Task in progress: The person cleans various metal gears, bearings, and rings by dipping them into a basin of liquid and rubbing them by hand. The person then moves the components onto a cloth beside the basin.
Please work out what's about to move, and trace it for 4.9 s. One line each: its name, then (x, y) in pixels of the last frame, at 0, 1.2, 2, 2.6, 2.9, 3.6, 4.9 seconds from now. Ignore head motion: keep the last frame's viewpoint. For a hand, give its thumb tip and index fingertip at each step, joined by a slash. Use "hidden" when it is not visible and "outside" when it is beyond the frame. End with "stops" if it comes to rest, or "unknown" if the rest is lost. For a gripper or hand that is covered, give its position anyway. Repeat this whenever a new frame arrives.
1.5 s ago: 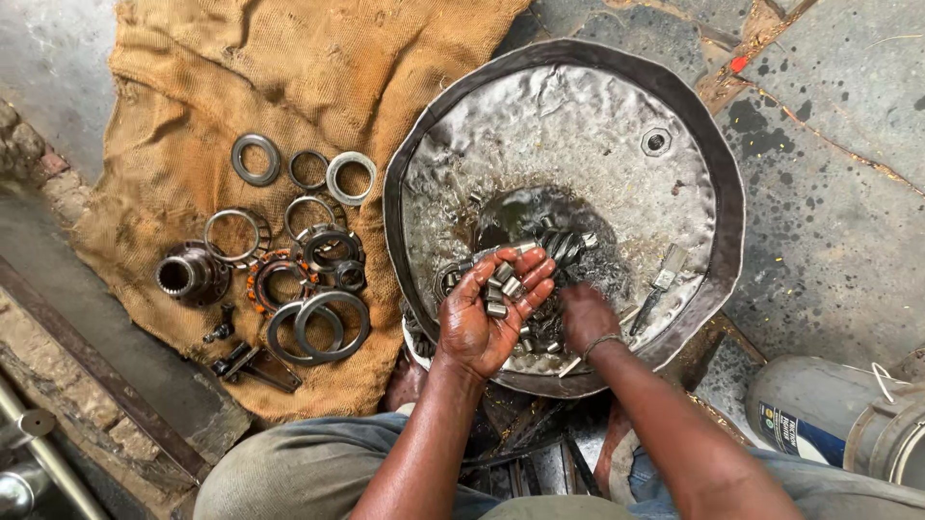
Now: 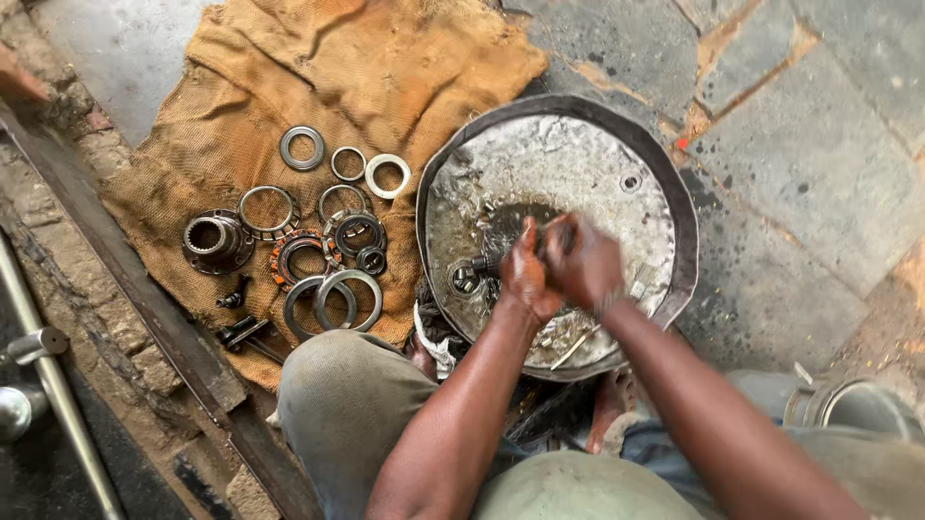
first handful of steel bearing rollers: hidden hidden hidden (568, 243) (562, 241) (549, 235) (558, 244)
dark wet rag: (555, 238) (577, 236) (586, 232) (651, 225) (630, 273) hidden (568, 214)
left hand: (525, 220)/(558, 227) (543, 220)/(576, 231) (552, 209)/(594, 216) (538, 212)/(580, 211) (560, 225)/(560, 217) (529, 210)/(555, 213) (536, 221)/(551, 236)
right hand: (550, 225)/(560, 226) (571, 228)/(588, 222) (584, 225)/(603, 226) (682, 210)/(670, 212) (619, 261)/(628, 262) (567, 309)/(553, 291) (560, 203)/(554, 202)

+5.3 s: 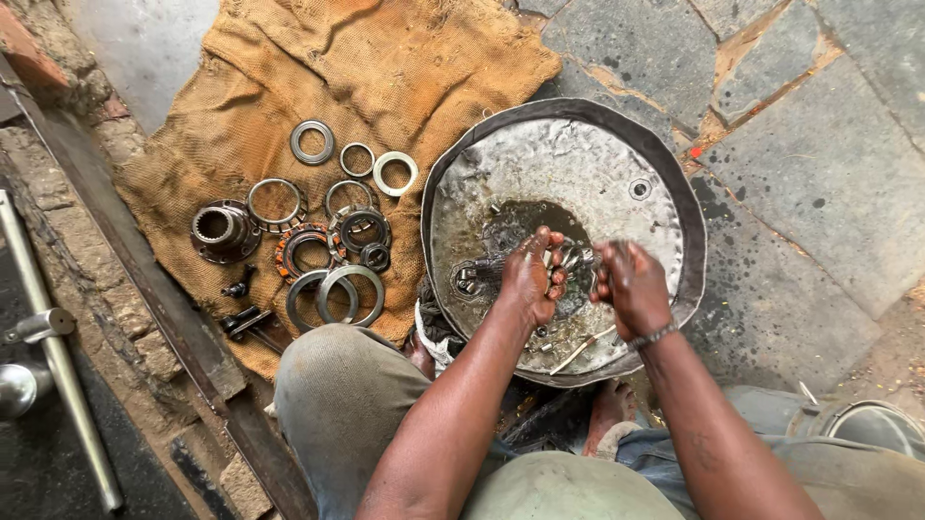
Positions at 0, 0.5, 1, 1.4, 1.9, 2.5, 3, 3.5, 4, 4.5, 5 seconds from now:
first handful of steel bearing rollers: (554, 264) hidden hidden hidden hidden (595, 276) (603, 260) (616, 255) (601, 234) (508, 207) (416, 181)
dark wet rag: (600, 269) (583, 328) hidden hidden hidden hidden (592, 312) (592, 312) (592, 312) (592, 312) hidden
left hand: (544, 229)/(558, 243) (545, 246)/(545, 246) (594, 259)/(596, 265) (584, 242)/(586, 242) (593, 244)/(568, 244) (571, 256)/(554, 261) (572, 257)/(557, 244) (570, 198)/(563, 171) (543, 173)/(524, 150) (349, 246)/(338, 223) (223, 300)/(239, 283)
right hand: (605, 249)/(597, 254) (577, 323)/(586, 309) (590, 260)/(567, 261) (605, 272)/(602, 263) (586, 276)/(583, 264) (606, 279)/(604, 266) (593, 266)/(590, 254) (618, 257)/(613, 246) (600, 230)/(593, 221) (525, 226)/(511, 220) (400, 158)/(396, 154)

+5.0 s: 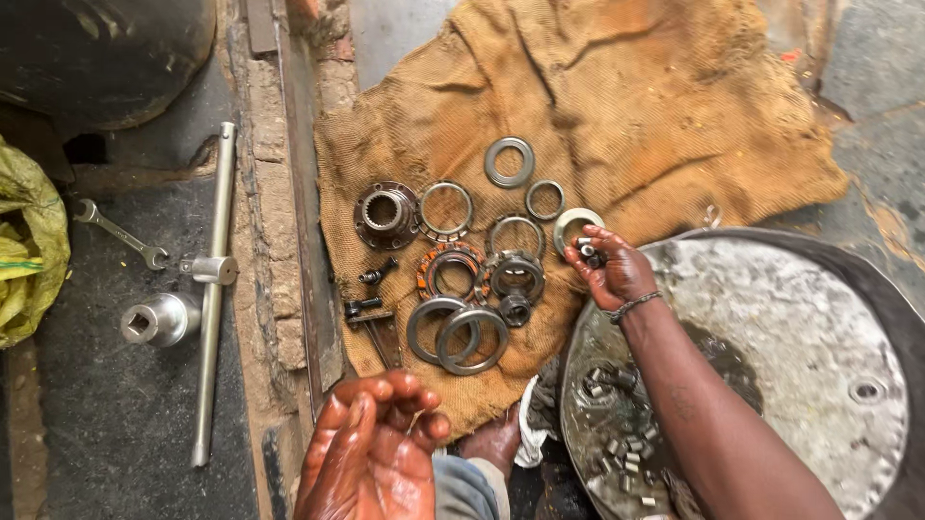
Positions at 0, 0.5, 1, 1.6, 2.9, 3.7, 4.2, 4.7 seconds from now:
first handful of steel bearing rollers: (590, 251) (531, 205) (543, 214) hidden (457, 212) stops
left hand: (354, 404)/(377, 392) (349, 413)/(369, 407) (346, 407)/(366, 398) (338, 425)/(361, 417) (345, 394)/(377, 388) (634, 495)/(649, 495) (600, 434)/(591, 433) (594, 461)/(571, 433)
right hand: (592, 241)/(590, 233) (553, 172)/(529, 181) (525, 212)/(527, 205) (491, 216)/(476, 215) (533, 197)/(516, 202) (755, 444)/(751, 438) (701, 496)/(695, 486) (641, 425)/(634, 425)

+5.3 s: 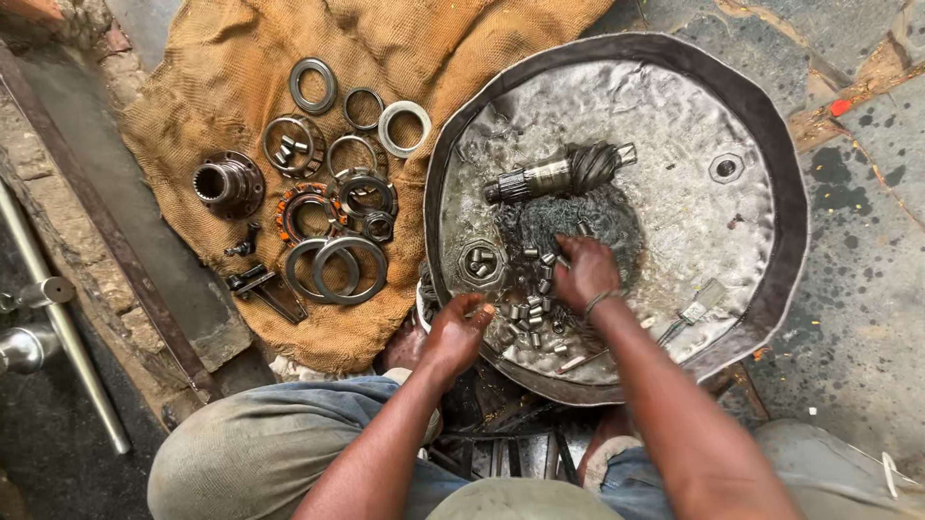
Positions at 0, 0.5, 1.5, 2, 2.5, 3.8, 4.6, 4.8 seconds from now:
second handful of steel bearing rollers: hidden hidden (510, 301) (528, 314) (487, 291) (521, 279) (548, 304) hidden
dark wet rag: (612, 324) (612, 324) (592, 267) (595, 227) (598, 194) (633, 256) hidden hidden
splined pinion gear shaft: (561, 173) (551, 245) (551, 245) (551, 245) (551, 245) hidden hidden hidden
left hand: (494, 308)/(478, 297) (495, 296)/(485, 291) (514, 272)/(521, 274) (519, 280)/(547, 301) (468, 261)/(498, 264) (503, 246)/(545, 243) (533, 296)/(591, 291) (526, 283)/(591, 290)
right hand: (565, 256)/(565, 243) (550, 318)/(541, 303) (571, 266)/(568, 262) (585, 341)/(585, 324) (612, 217)/(600, 202) (638, 271)/(634, 255) (572, 287)/(563, 254) (550, 307)/(545, 267)

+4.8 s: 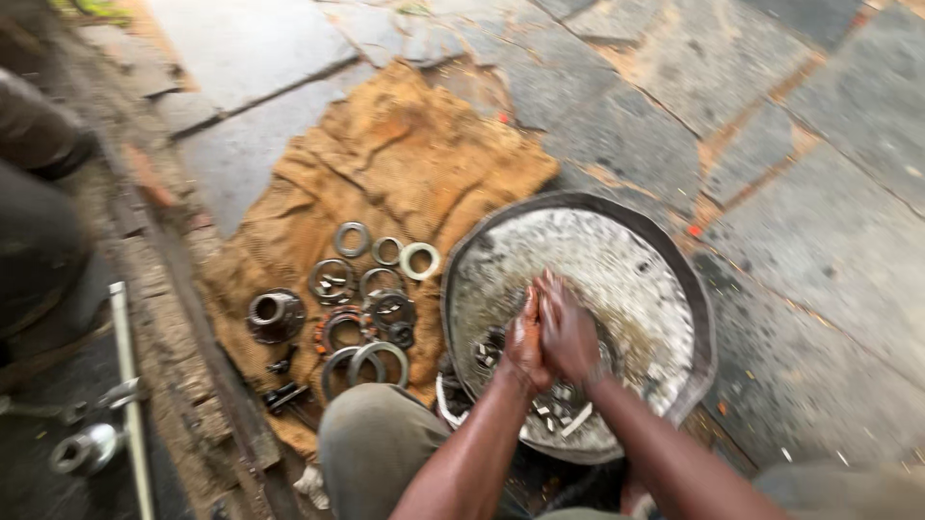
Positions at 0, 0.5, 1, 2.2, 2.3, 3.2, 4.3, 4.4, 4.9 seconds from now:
dark wet rag: hidden hidden hidden hidden hidden hidden (522, 289) (526, 290) (541, 292)
left hand: (523, 296)/(564, 299) (498, 297)/(549, 293) (494, 295)/(548, 291) (499, 281)/(532, 268) (504, 283)/(526, 264) (482, 277)/(524, 263) (510, 274)/(547, 266) (508, 288)/(547, 280) (494, 296)/(545, 291)
right hand: (542, 298)/(532, 277) (530, 302)/(519, 292) (534, 291)/(521, 273) (519, 301)/(513, 281) (512, 314)/(501, 301) (514, 310)/(502, 290) (524, 309)/(520, 280) (537, 284)/(526, 267) (530, 308)/(523, 300)

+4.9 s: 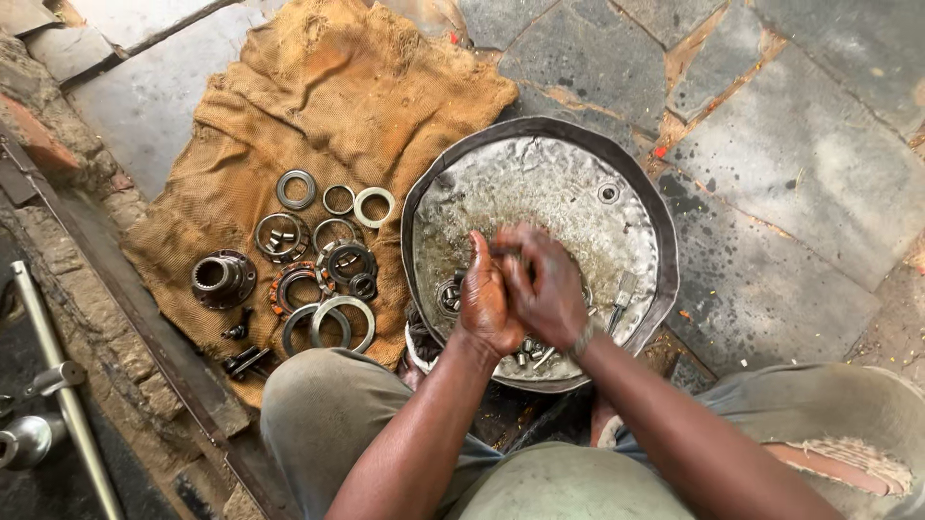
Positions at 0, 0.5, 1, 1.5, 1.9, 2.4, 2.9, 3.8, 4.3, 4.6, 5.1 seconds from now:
second handful of steel bearing rollers: (515, 263) (525, 273) (516, 273) (512, 269) (515, 274) (517, 283) (548, 272) (489, 307) (509, 256) (517, 288) (461, 258)
dark wet rag: (524, 237) (537, 238) (571, 231) (643, 224) hidden hidden hidden (551, 326) stops
left hand: (470, 244)/(525, 237) (485, 236)/(536, 233) (484, 244)/(514, 238) (494, 241)/(509, 241) (488, 246)/(512, 246) (490, 252)/(517, 252) (504, 252)/(538, 247) (472, 266)/(489, 263) (471, 308)/(467, 305) (469, 313)/(463, 311) (468, 315)/(458, 312)
right hand: (510, 256)/(502, 247) (551, 226)/(548, 224) (599, 204)/(565, 206) (663, 189)/(642, 197) (569, 307)/(564, 307) (558, 269)/(540, 275) (555, 257)/(541, 257) (486, 284)/(481, 289) (510, 236)/(504, 242) (509, 270)/(510, 274) (454, 239)/(452, 247)

